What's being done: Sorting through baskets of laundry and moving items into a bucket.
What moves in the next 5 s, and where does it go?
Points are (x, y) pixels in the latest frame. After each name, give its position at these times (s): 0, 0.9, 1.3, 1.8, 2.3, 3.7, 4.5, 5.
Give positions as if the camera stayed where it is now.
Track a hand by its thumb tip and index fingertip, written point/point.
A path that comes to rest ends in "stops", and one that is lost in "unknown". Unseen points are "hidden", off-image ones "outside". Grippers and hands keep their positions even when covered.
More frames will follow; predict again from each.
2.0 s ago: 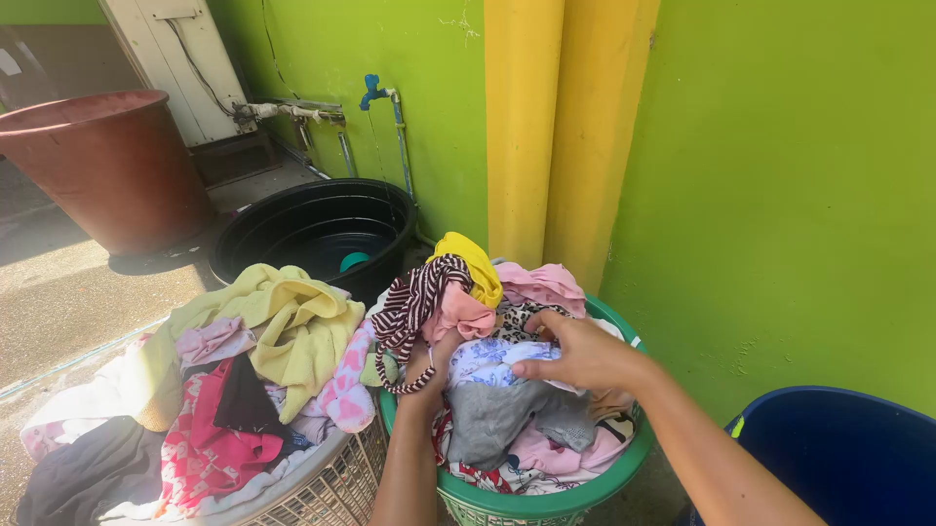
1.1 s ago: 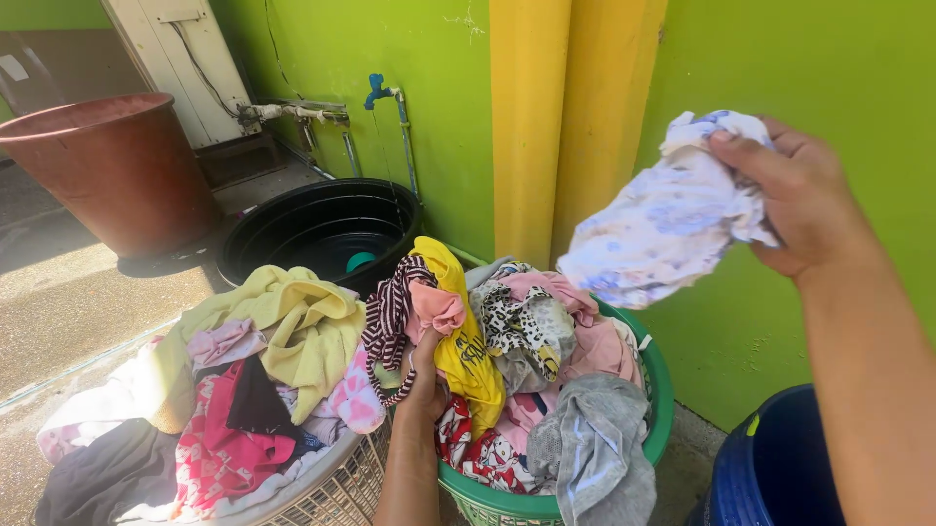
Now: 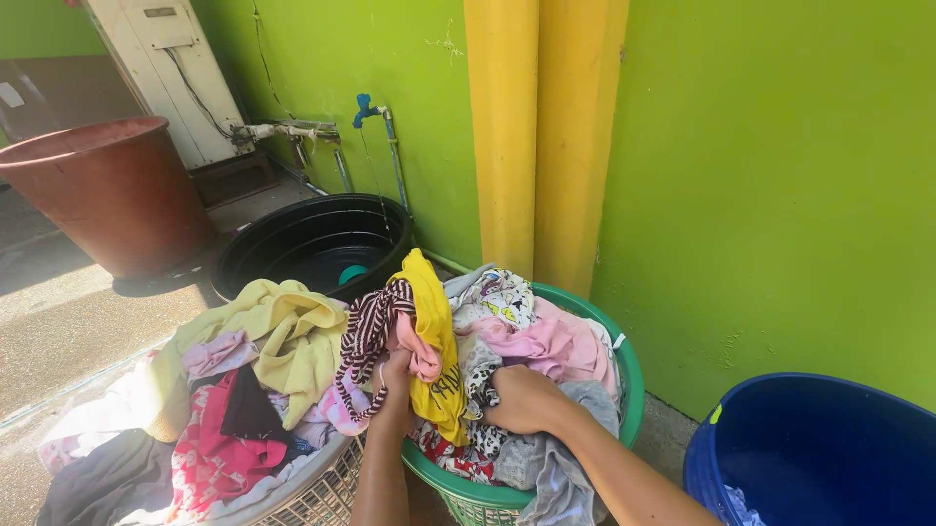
white garment with small purple flowers: hidden hidden hidden hidden hidden (517, 322) (522, 314) (679, 262)
blue plastic bucket: (819, 460) (828, 471) (797, 454) (781, 427) stops
cream cartoon-print garment: (500, 297) (500, 297) (500, 297) (500, 297) (500, 297) (485, 276) (474, 257) (549, 281)
maroon and white striped garment: (373, 329) (403, 321) (425, 315) (393, 311) (409, 299) (321, 312) (333, 369) (398, 289)
bright yellow garment: (433, 343) (465, 324) (487, 323) (457, 327) (461, 280) (368, 277) (343, 276) (460, 278)
light salmon-pink garment: (418, 348) (449, 341) (469, 332) (437, 325) (455, 331) (340, 326) (323, 327) (431, 317)
heather grey garment: (563, 460) (563, 460) (563, 460) (547, 459) (447, 417) hidden hidden hidden
leopard-print garment with orange trim: (481, 387) (521, 374) (521, 374) (505, 356) hidden hidden hidden hidden
pink garment with dark dots: hidden hidden hidden hidden hidden (444, 385) (433, 377) (500, 401)
plain pale pink garment: (548, 339) (548, 339) (548, 339) (548, 339) (548, 339) (419, 296) (405, 290) (512, 314)
left hand: (407, 350)/(421, 341) (440, 352)/(430, 335) (463, 346)/(437, 322) (428, 339)/(416, 329) (461, 367)/(435, 320) (389, 345)/(368, 320) (378, 339)/(358, 316) (458, 337)/(426, 309)
right hand: (490, 423)/(509, 402) (657, 354)/(677, 326) (615, 341)/(634, 313) (540, 406)/(529, 355) (463, 351)/(469, 323) (556, 306)/(559, 285) (521, 319)/(525, 316) (753, 236)/(744, 236)

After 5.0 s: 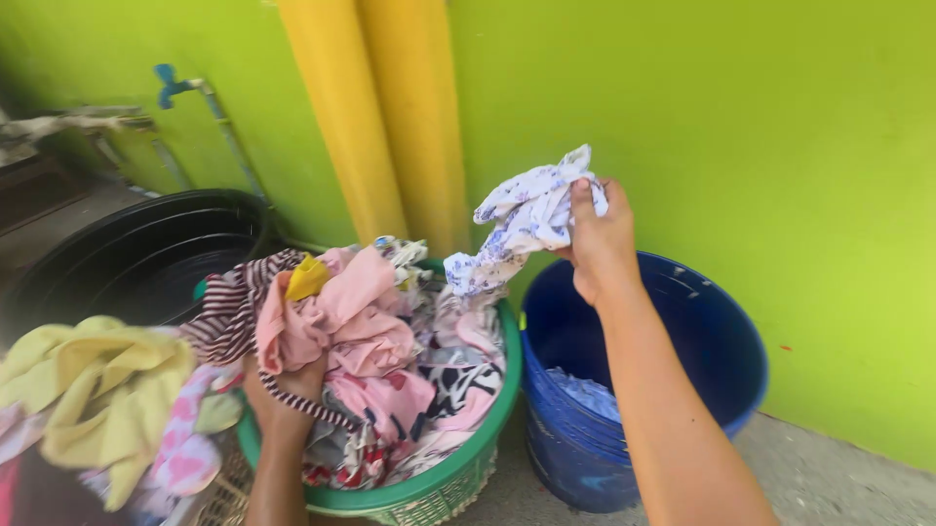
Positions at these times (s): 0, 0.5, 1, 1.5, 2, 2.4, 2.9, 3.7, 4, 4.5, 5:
white garment with small purple flowers: (526, 216) (628, 360) (601, 409) stops
maroon and white striped garment: (231, 307) (249, 312) (313, 306) (405, 268) (500, 234) (412, 260) (428, 281) (475, 282) (487, 276) hidden hidden
bright yellow garment: (307, 278) (313, 284) (296, 265) (357, 274) (414, 315) (388, 346) (448, 405) (448, 405) (448, 405) (537, 384) (489, 409)
light salmon-pink garment: (285, 329) (303, 335) (343, 353) (332, 354) (468, 311) (400, 352) (467, 383) (459, 379) stops
heather grey garment: hidden hidden hidden (304, 461) (397, 414) (380, 446) (380, 446) (380, 446) (380, 446) (455, 364) (423, 386)
leopard-print garment with orange trim: hidden hidden hidden (299, 341) (276, 358) (339, 296) (374, 306) (422, 320) (422, 320) (547, 281) (472, 311)
pink garment with dark dots: (383, 397) (380, 407) (414, 411) hidden hidden hidden hidden hidden hidden hidden hidden
plain pale pink garment: (358, 310) (372, 321) (431, 334) (469, 342) hidden hidden hidden hidden hidden hidden hidden
left hand: (321, 343)/(276, 321) (328, 342)/(297, 298) (358, 372)/(330, 337) (277, 349)/(280, 332) (105, 388)/(99, 372) (319, 315)/(301, 294) (463, 368)/(480, 347) (259, 324)/(262, 311) (294, 315)/(279, 285) (492, 284)/(449, 243) (307, 287)/(303, 302)
right hand: (579, 181)/(573, 181) (588, 274)/(589, 258) (364, 389)/(387, 257) (475, 268)/(469, 270) (550, 247)/(557, 239) (481, 272)/(480, 274) (437, 319)/(445, 271) (476, 282)/(489, 277) (487, 274)/(499, 268) (489, 281)/(500, 273) (474, 285)/(495, 268)

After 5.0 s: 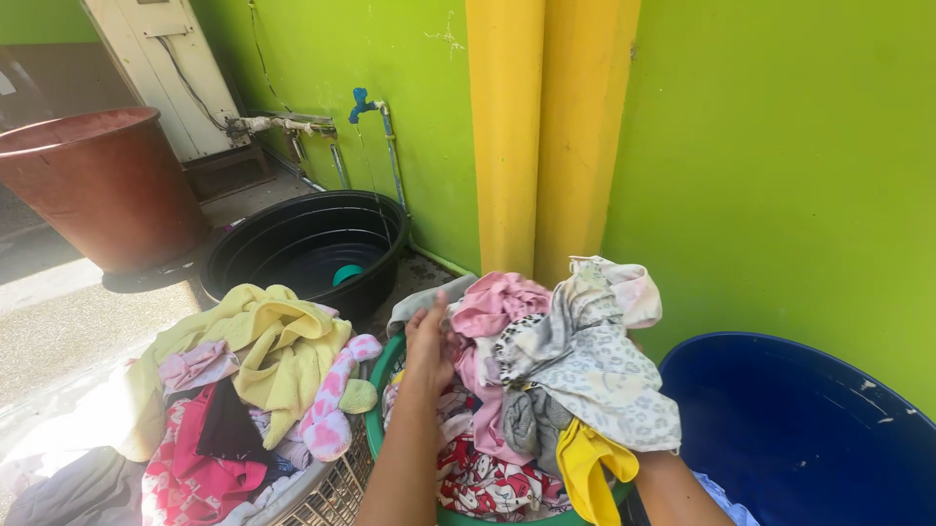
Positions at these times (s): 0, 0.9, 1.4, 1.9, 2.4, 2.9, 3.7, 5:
cream cartoon-print garment: hidden (360, 335) (667, 286) outside stops
bright yellow garment: (592, 468) (520, 493) (520, 493) (477, 439) (457, 410) (436, 378) hidden hidden
light salmon-pink garment: (598, 437) (598, 437) (598, 437) (513, 366) (482, 354) (479, 300) stops
heather grey garment: (535, 424) (482, 451) hidden hidden hidden hidden hidden hidden
leopard-print garment with orange trim: (600, 362) (419, 330) stops
red and white patterned garment: (483, 479) (483, 479) (483, 479) (477, 479) (445, 458) (434, 448) (416, 431) (416, 431)
pale pink doodle-print garment: hidden hidden hidden (529, 504) (505, 500) (543, 454) (532, 371) (495, 353)
left hand: (438, 295)/(431, 308) (325, 263)/(342, 269) (575, 434)/(555, 329) (503, 397)/(501, 352) (446, 379)/(472, 340) (534, 454)/(532, 353) (494, 351)/(487, 328) (486, 382)/(489, 311)
right hand: (596, 331)/(620, 319) (509, 290)/(530, 251) (756, 227)/(760, 208) (686, 332)/(696, 302) (521, 505)/(510, 476) (523, 381)/(518, 387) (521, 429)/(490, 417) (528, 338)/(524, 325)

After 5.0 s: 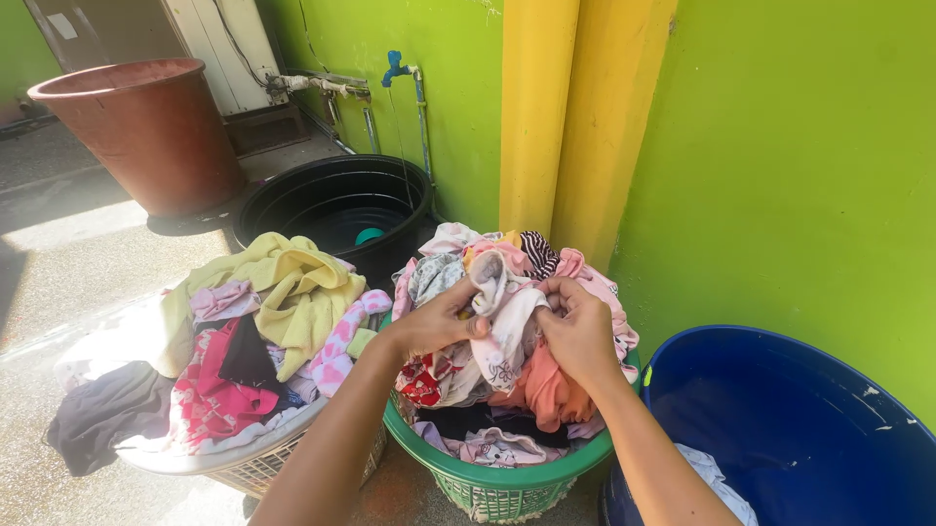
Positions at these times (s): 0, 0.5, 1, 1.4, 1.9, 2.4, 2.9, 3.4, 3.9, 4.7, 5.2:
plain white garment: (465, 377) (465, 377) (453, 375) (510, 358) (623, 303) (595, 334) (672, 257) (789, 366) (717, 466) stops
red and white patterned garment: (421, 377) hidden hidden hidden hidden hidden hidden hidden hidden hidden (484, 308)
pale pink doodle-print garment: (505, 314) (539, 308) (548, 318) (512, 292) (509, 303) (513, 318) (546, 331) (559, 329) (565, 322) (532, 311) (533, 281)
coral orange garment: (547, 392) (547, 392) (547, 392) (547, 392) (547, 392) (547, 392) (547, 392) (547, 392) (547, 392) (551, 397) (546, 366)
left hand: (494, 336)/(502, 274) (497, 325)/(507, 263) (490, 322)/(500, 269) (480, 321)/(487, 271) (483, 326)/(492, 278) (488, 338)/(495, 287) (483, 343)/(484, 291) (480, 347)/(483, 293) (481, 349)/(483, 287) (488, 370)/(505, 305) (476, 350)/(477, 294)
right hand: (536, 303)/(534, 291) (476, 380)/(475, 375) (468, 393)/(476, 389) (562, 312)/(545, 315) (784, 233)/(764, 236) (545, 435)/(512, 364) (704, 254)/(685, 260) (773, 297)/(780, 297) (708, 324)/(709, 308) (551, 396)/(528, 355) (566, 339)/(550, 290)

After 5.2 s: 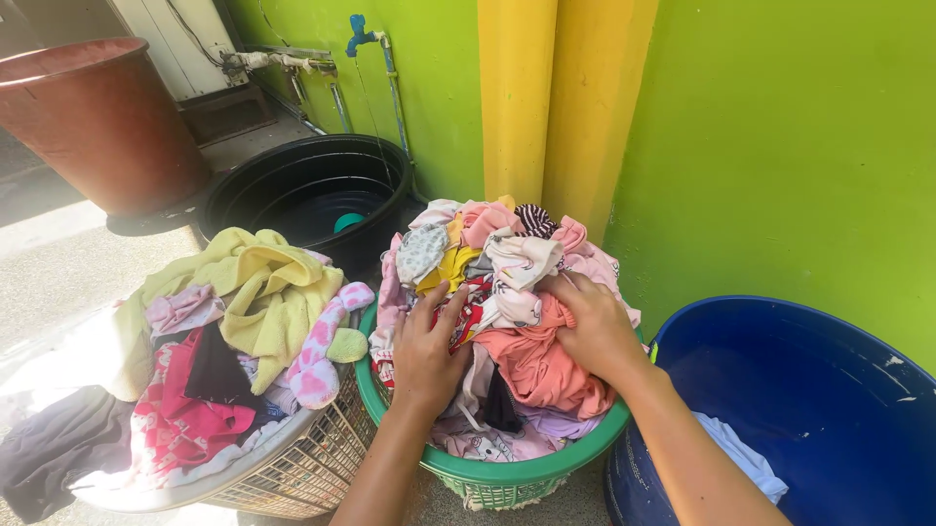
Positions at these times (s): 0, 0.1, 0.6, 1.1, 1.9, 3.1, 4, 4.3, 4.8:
maroon and white striped garment: (534, 221) (534, 221) (534, 221) (534, 221) (374, 261) (216, 425) stops
bright yellow garment: (450, 267) (450, 267) (450, 267) (450, 267) (455, 277) (151, 418) (203, 329) stops
light salmon-pink garment: (488, 222) (488, 222) (488, 222) (426, 264) (344, 319) (200, 433) (131, 454) stops
heather grey garment: hidden hidden hidden hidden (370, 387) (373, 369) (373, 369) (373, 369) (354, 417)
pink garment with dark dots: hidden hidden hidden hidden hidden (431, 278) (421, 282) (425, 295) (404, 285)
red and white patterned garment: (471, 310) (464, 309) (416, 375) (369, 428) (369, 428) (369, 428) (369, 428) (369, 428) (387, 428)
plain pale pink garment: (589, 260) (589, 260) (589, 260) (589, 260) (528, 352) (520, 292) (567, 321) (568, 324) (523, 276)
pale pink doodle-print garment: (524, 278) (521, 276) (514, 321) (476, 410) stops
coral orange garment: (544, 362) (541, 361) (547, 393) (466, 445) (533, 444) stops
left hand: (468, 348)/(464, 288) (462, 345)/(463, 288) (458, 391)/(463, 321) (544, 289)/(500, 199) (342, 302)/(335, 271) (193, 434)/(194, 382) (501, 364)/(466, 271) (480, 369)/(459, 344) (377, 299)/(380, 280)
right hand: (564, 328)/(544, 277) (568, 322)/(546, 280) (558, 355)/(547, 315) (486, 424)/(467, 408) (507, 397)/(519, 311) (520, 356)/(519, 325) (525, 381)/(527, 340) (535, 367)/(546, 325) (521, 258)/(532, 236)

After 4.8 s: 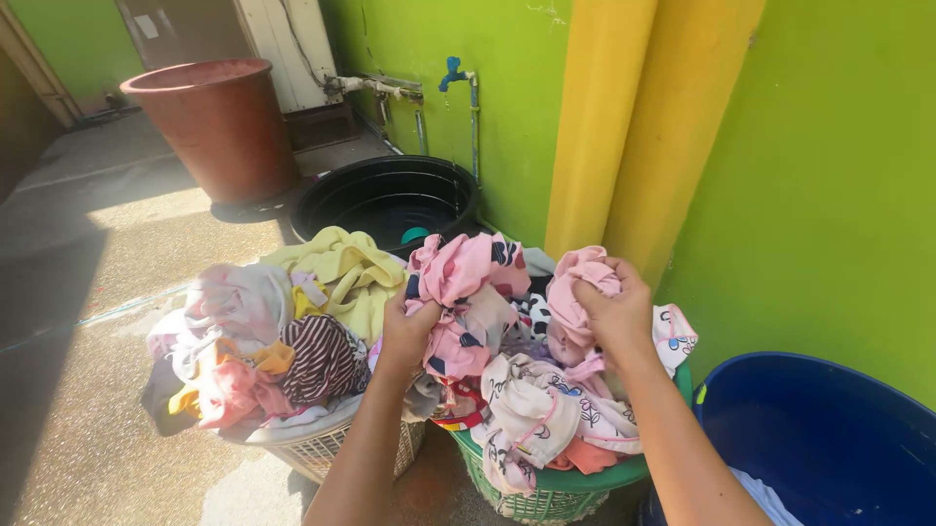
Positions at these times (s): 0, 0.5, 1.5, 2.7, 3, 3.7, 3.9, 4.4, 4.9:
heather grey garment: (423, 394) (363, 385) (245, 366) stops
pink garment with dark dots: (465, 292) (236, 297) (356, 306) (343, 297) stops
red and white patterned garment: (458, 403) (271, 383) (350, 393) (350, 382) stops
plain pale pink garment: (579, 297) (582, 319) (517, 323) stops
pinkish white garment with red trim: (671, 336) (671, 336) (671, 336) (609, 272) (633, 323) (650, 304) (586, 309) (613, 291) (586, 348)
left hand: (440, 302)/(444, 285) (308, 273)/(292, 251) (224, 294)/(219, 280) (541, 251)/(552, 261) (565, 271)/(552, 282) (569, 292)/(599, 299) (510, 275)/(550, 267) (578, 345)/(553, 275) (597, 324)/(584, 322)
right hand: (576, 282)/(587, 263) (544, 353)/(549, 322) (374, 344)/(367, 315) (655, 245)/(616, 245) (728, 278)/(684, 276) (772, 266)/(673, 252) (674, 296)/(674, 295) (700, 264)/(665, 259) (598, 324)/(622, 274)

